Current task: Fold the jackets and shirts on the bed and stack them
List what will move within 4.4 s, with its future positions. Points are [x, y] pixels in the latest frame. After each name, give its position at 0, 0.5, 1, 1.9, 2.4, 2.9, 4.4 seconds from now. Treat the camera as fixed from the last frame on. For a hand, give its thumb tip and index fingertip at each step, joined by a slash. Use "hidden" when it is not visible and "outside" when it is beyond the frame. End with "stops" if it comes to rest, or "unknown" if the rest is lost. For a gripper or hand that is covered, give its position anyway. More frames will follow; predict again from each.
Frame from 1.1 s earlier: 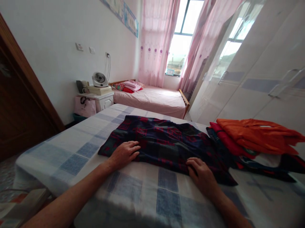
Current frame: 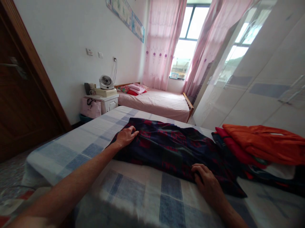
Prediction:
dark navy and red plaid shirt: [170, 148] [168, 147] [170, 147] [160, 151] [162, 148] [165, 153] [165, 147]
left hand: [138, 131]/[136, 131] [148, 153]/[150, 144] [148, 152]/[150, 144] [136, 123]/[140, 119] [132, 117]/[133, 116] [123, 132]/[127, 133] [156, 142]/[159, 136]
right hand: [196, 173]/[192, 173] [196, 173]/[192, 172] [196, 174]/[192, 172] [191, 130]/[192, 129] [202, 127]/[200, 126] [210, 151]/[208, 149] [185, 132]/[182, 134]

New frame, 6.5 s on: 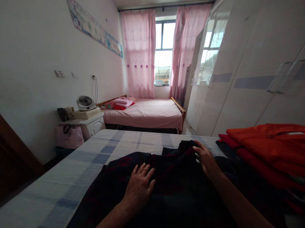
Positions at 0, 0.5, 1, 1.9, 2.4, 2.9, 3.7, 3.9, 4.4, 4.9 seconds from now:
dark navy and red plaid shirt: [168, 185] [165, 202] [173, 199] [175, 198] [180, 201] [172, 199] [174, 202] [174, 202] [174, 202] [172, 198]
left hand: [153, 179]/[155, 169] [153, 179]/[153, 170] [141, 180]/[143, 169] [150, 173]/[153, 163] [157, 172]/[158, 165] unknown

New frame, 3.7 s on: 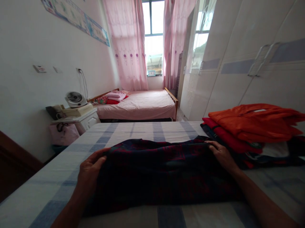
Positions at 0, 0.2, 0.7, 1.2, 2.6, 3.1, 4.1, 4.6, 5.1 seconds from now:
dark navy and red plaid shirt: [160, 172] [159, 172] [160, 172] [160, 171] [162, 169] [157, 170] [152, 171] [154, 172] [127, 175]
left hand: [109, 155]/[109, 148] [106, 143]/[104, 136] [108, 169]/[110, 163] [128, 166]/[132, 158] [146, 182]/[149, 173] [130, 177]/[135, 173] [130, 177]/[134, 174] [129, 176]/[134, 175] [63, 166]/[76, 154]
right hand: [209, 145]/[205, 143] [208, 145]/[204, 143] [209, 144]/[206, 141] [191, 153]/[188, 149] [201, 150]/[209, 145] [211, 151]/[213, 146] [229, 155]/[229, 162] [207, 149]/[211, 153] [121, 124]/[124, 123]

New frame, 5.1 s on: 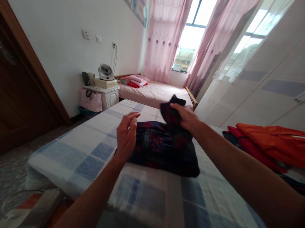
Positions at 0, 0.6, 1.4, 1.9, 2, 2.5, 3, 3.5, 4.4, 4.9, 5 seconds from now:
dark navy and red plaid shirt: [164, 144] [152, 144] [180, 128] [181, 152] [184, 151] [178, 149] [179, 148] [178, 147] [175, 148] [177, 152] [178, 152]
left hand: [136, 119]/[141, 114] [141, 162]/[143, 162] [157, 114]/[159, 115] [172, 153]/[177, 146] [179, 159]/[185, 154] [186, 176]/[201, 164] [201, 181]/[209, 170] [194, 153]/[198, 153] [206, 182]/[214, 177] [169, 157]/[173, 147] [168, 156]/[171, 149]
right hand: [171, 104]/[172, 105] [169, 127]/[169, 127] [210, 129]/[200, 126] [208, 155]/[202, 154] [206, 150]/[203, 150] [194, 137]/[193, 139] [196, 136]/[193, 136] [200, 147]/[194, 140] [193, 140]/[190, 136] [196, 153]/[191, 151] [196, 151]/[191, 150]

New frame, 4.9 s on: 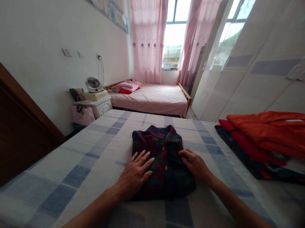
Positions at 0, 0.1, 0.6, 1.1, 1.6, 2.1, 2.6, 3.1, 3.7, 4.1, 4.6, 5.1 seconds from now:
left hand: [151, 170]/[155, 157] [150, 168]/[154, 159] [147, 147]/[147, 141] [142, 144]/[144, 141] [166, 130]/[164, 129] [156, 120]/[154, 129] [152, 122]/[151, 121] [157, 125]/[154, 125] [154, 125]/[153, 126] [150, 123]/[148, 120] [157, 148]/[157, 141] [178, 155]/[182, 150]
right hand: [182, 158]/[178, 157] [183, 156]/[178, 156] [174, 149]/[172, 143] [176, 150]/[173, 143] [177, 149]/[173, 143] [177, 148]/[174, 143] [177, 149]/[174, 143] [177, 149]/[174, 143] [177, 148]/[174, 143] [177, 148]/[174, 143] [185, 142]/[181, 141] [192, 170]/[189, 166]

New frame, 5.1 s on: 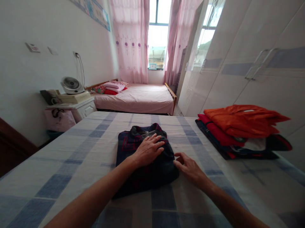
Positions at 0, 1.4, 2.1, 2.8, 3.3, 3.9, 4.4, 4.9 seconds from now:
dark navy and red plaid shirt: [145, 158] [146, 158] [146, 158] [143, 152] [137, 157] [138, 158] [135, 157] [130, 163]
left hand: [163, 149]/[166, 143] [167, 148]/[165, 141] [136, 156]/[134, 154] [141, 150]/[137, 146] [132, 156]/[125, 151] [130, 159]/[125, 153] [131, 170]/[125, 161] unknown
right hand: [175, 160]/[173, 157] [168, 150]/[168, 145] [172, 150]/[168, 147] [143, 174]/[137, 160] [153, 140]/[156, 140] [169, 133]/[168, 137] [150, 141]/[151, 140] [147, 127]/[146, 129]

